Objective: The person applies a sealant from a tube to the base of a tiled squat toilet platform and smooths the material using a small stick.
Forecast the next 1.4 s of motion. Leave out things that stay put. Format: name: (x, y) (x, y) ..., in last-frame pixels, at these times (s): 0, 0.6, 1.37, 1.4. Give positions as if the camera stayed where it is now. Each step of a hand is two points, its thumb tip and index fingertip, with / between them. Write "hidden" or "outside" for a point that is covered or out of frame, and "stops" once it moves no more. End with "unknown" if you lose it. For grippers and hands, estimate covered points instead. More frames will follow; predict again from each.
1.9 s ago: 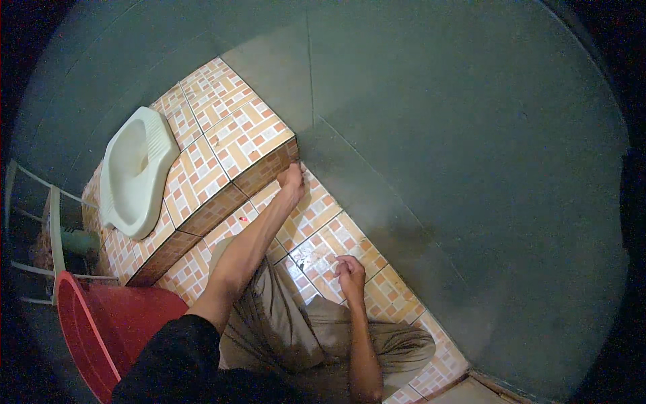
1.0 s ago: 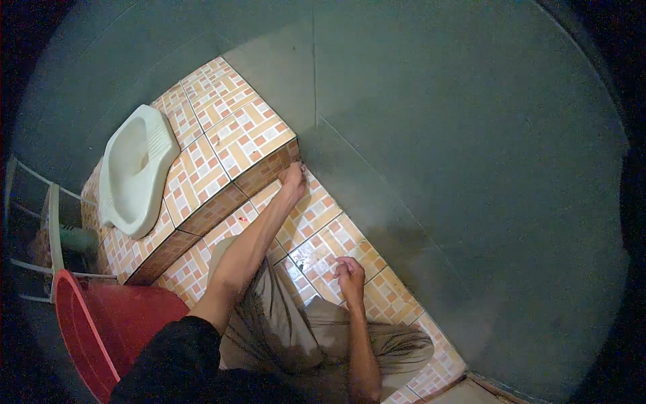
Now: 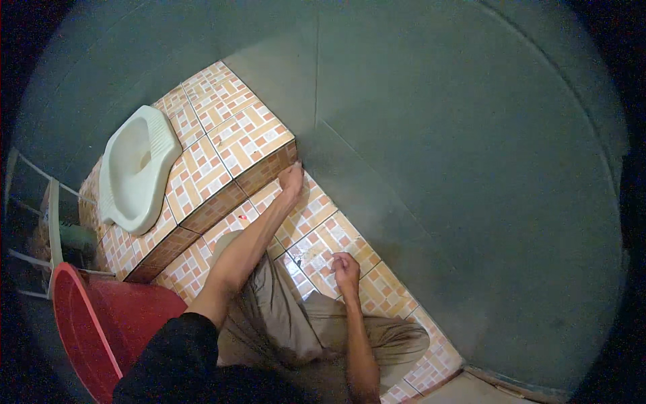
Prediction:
small dark stick: (301, 166) (311, 204) stops
left hand: (299, 162)/(303, 173) (309, 209)/(312, 204) stops
right hand: (336, 259)/(333, 257) (344, 283)/(344, 279) (342, 288)/(343, 283) (344, 289)/(344, 284)

